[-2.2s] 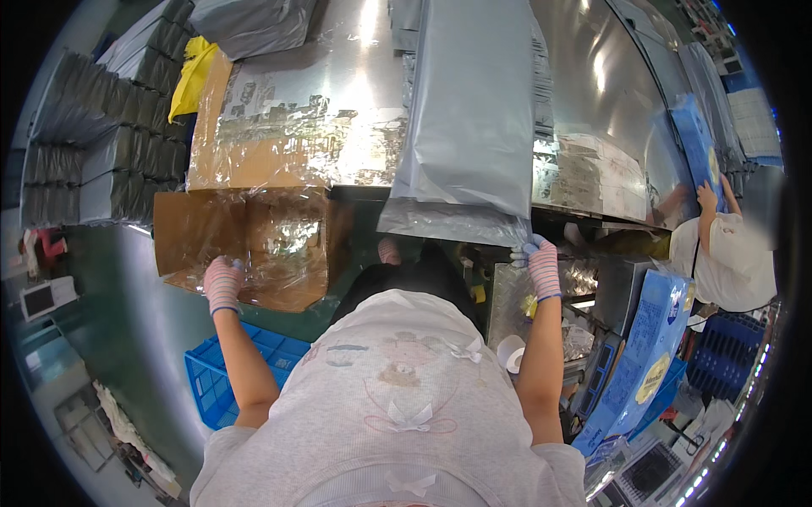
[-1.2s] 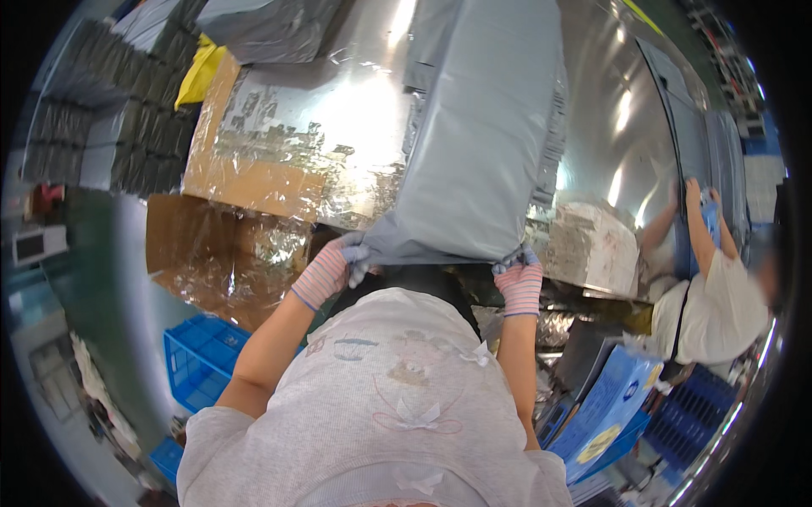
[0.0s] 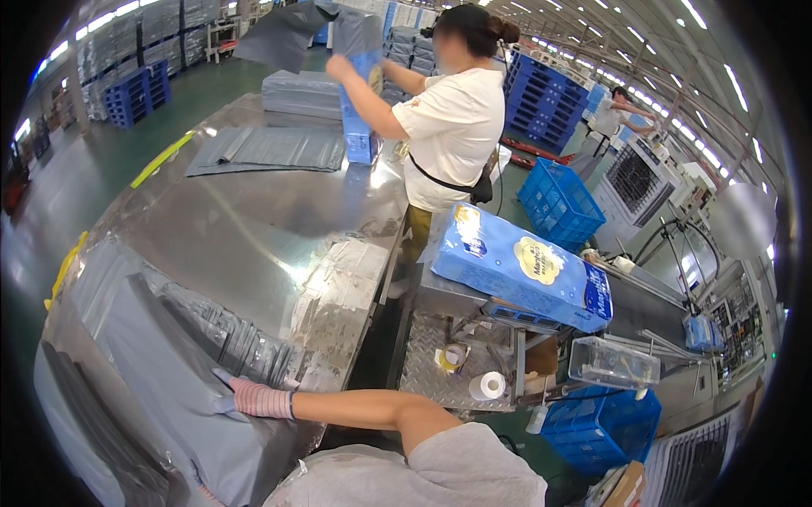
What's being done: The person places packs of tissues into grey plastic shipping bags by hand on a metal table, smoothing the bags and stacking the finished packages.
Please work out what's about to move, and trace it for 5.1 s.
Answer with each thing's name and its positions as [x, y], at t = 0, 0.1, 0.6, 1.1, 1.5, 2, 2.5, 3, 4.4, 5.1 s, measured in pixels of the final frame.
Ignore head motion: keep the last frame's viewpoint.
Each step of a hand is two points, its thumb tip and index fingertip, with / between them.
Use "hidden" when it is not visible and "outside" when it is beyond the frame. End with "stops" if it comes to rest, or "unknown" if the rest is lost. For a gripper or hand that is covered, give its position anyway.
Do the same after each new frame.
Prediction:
filled grey shipping bag: [178, 393] [174, 386] [89, 417] hidden [79, 452] hidden hidden hidden hidden hidden
blue Manhua tissue pack: [523, 269] [523, 269] [523, 269] [523, 269] [523, 269] [523, 269] [523, 269] [510, 263] [212, 357] [257, 409]
right hand: [216, 409]/[217, 370] [202, 417]/[197, 368] [155, 485]/[122, 419] unknown

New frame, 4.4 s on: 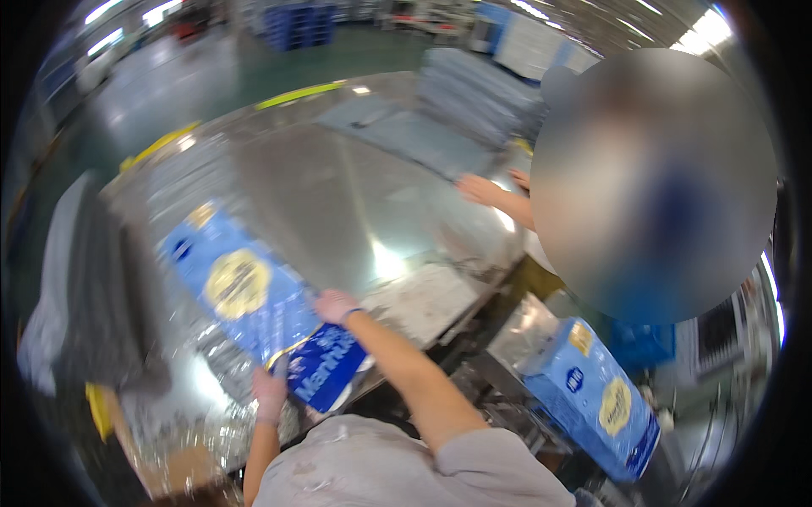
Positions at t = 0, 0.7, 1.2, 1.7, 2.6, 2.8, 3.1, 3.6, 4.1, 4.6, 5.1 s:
blue Manhua tissue pack: [260, 304] [267, 374] [284, 408] [284, 408] [284, 408] [284, 408] hidden hidden hidden hidden hidden
grey plastic shipping bag: hidden [147, 286] [147, 286] [189, 247] [217, 308] [229, 343] [240, 374] [234, 382] [240, 400] [242, 409] [255, 389]
left hand: [286, 361]/[270, 364] [290, 464]/[274, 459] [226, 419]/[228, 418] [189, 316]/[186, 307] [251, 431]/[244, 428] [282, 488]/[280, 486] [294, 484]/[291, 478] [269, 482]/[267, 482] [326, 454]/[317, 447] [337, 465]/[339, 460] outside
right hand: [317, 302]/[326, 304] [325, 414]/[339, 407] [299, 337]/[308, 333] [257, 256]/[261, 255] [337, 387]/[338, 384] [380, 442]/[382, 440] [368, 458]/[369, 454] [369, 437]/[371, 437] [364, 441]/[357, 437] [367, 441]/[359, 435] [373, 426]/[375, 411]

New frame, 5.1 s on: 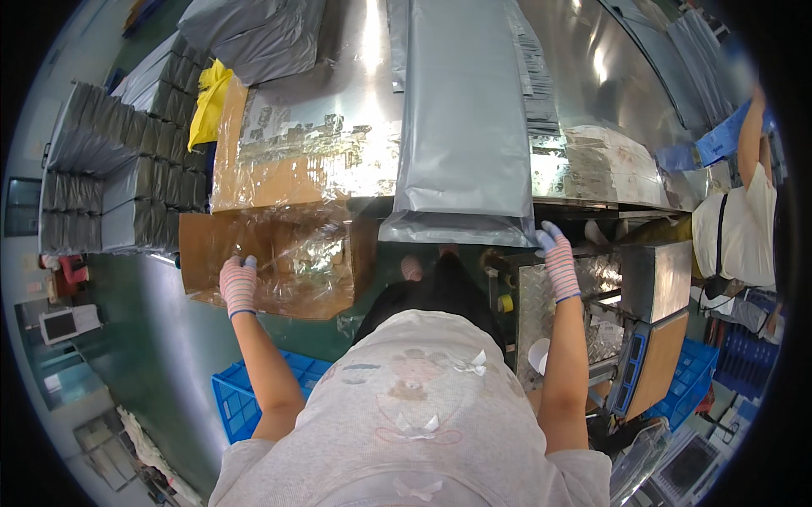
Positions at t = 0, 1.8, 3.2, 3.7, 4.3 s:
grey plastic shipping bag: [466, 120] [464, 66] outside outside outside
pile of flat grey bags: [535, 70] [535, 70] [535, 70] [454, 16] [473, 31]
left hand: [253, 258]/[243, 260] [408, 108]/[423, 124] [168, 1]/[169, 4] [304, 75]/[291, 61] [466, 21]/[448, 6]
right hand: [537, 233]/[540, 223] [528, 126]/[503, 134] outside [494, 63]/[502, 70] [631, 106]/[632, 102]

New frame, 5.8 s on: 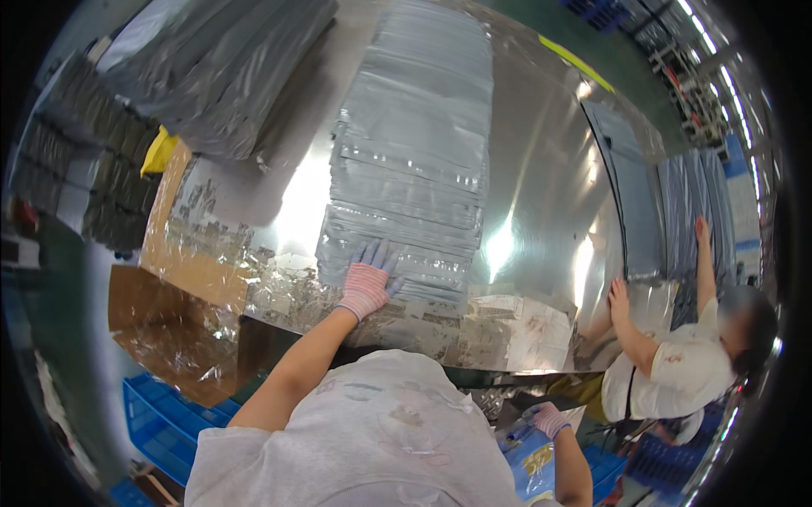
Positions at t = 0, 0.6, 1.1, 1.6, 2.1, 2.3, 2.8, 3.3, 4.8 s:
blue Manhua tissue pack: [535, 456] [498, 291] [443, 256] [406, 273] [381, 270] [381, 270] [381, 270] [381, 270] hidden
grey plastic shipping bag: hidden hidden [423, 69] [423, 69] [423, 69] [436, 83] [435, 86] [436, 96] [383, 230]
left hand: [402, 278]/[397, 249] [362, 301]/[357, 277] [404, 291]/[388, 245] [366, 277]/[356, 249] [333, 201]/[331, 189] [343, 165]/[338, 152] [348, 141]/[349, 134] [354, 122]/[352, 118] [299, 337]/[303, 335]
right hand: [530, 420]/[527, 419] [531, 128]/[523, 116] [504, 266]/[520, 270] [442, 311]/[458, 310] [482, 201]/[486, 202] [466, 172]/[469, 168] [467, 160]/[466, 156] [473, 163]/[476, 160] [408, 367]/[403, 361]

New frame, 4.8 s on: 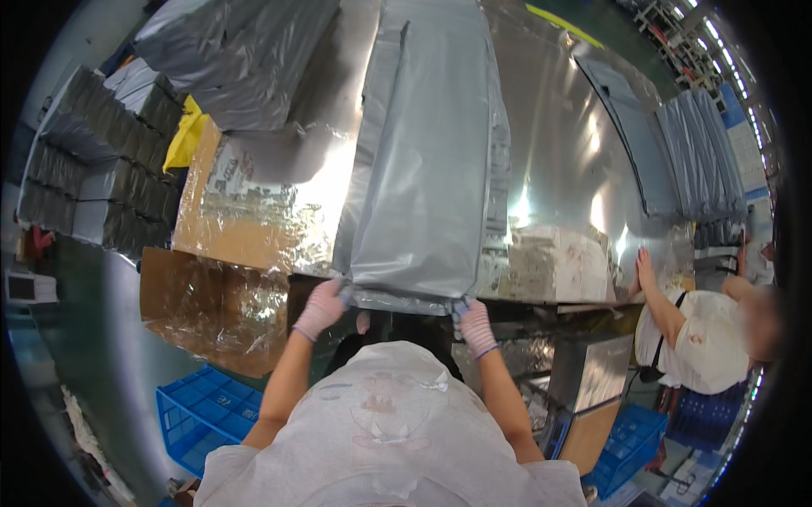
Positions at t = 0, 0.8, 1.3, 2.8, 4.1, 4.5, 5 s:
grey plastic shipping bag: [425, 165] [427, 197] [427, 199] [431, 190] [425, 173] [432, 162] [429, 152]
left hand: [351, 289]/[354, 287] [436, 304]/[434, 295] [414, 313]/[414, 308] [173, 369]/[164, 360] [357, 265]/[330, 239] [345, 235]/[346, 231] [372, 206]/[363, 197]
right hand: [461, 310]/[455, 305] [464, 311]/[460, 304] [468, 316]/[465, 305] [488, 309]/[485, 307] [493, 260]/[489, 261] [493, 251]/[490, 259] [480, 213]/[471, 212]

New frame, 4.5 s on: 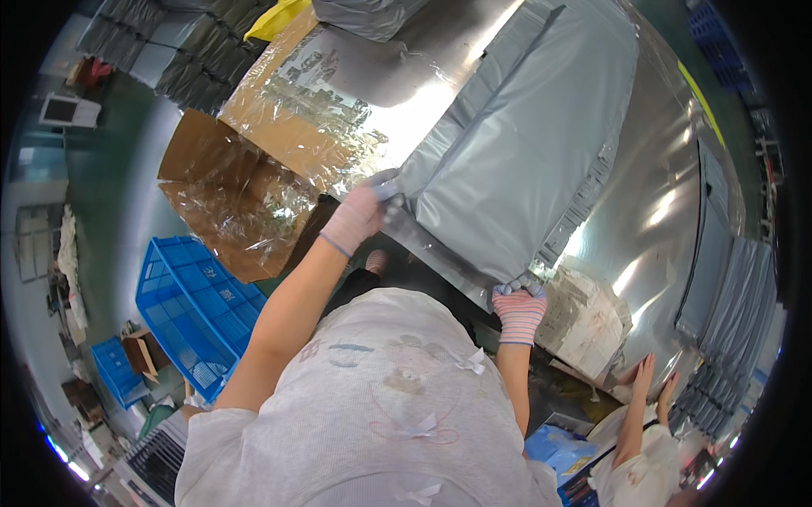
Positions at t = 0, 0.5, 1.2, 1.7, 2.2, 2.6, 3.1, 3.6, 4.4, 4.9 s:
grey plastic shipping bag: [527, 158] [525, 145] [564, 88] hidden outside outside outside outside hidden hidden
stack of filled grey bags: [370, 15] [370, 15] [370, 15] [370, 15] [370, 15] outside outside outside outside outside
flat grey plastic bag: [457, 127] [457, 127] [457, 127] [457, 127] [457, 127] [457, 127] [457, 127] [457, 127] [457, 127] [504, 105]
left hand: [399, 184]/[403, 178] [441, 166]/[436, 152] [493, 52]/[514, 50] unknown
right hand: [532, 277]/[525, 282] [541, 232]/[533, 224] [612, 219]/[613, 185] unknown

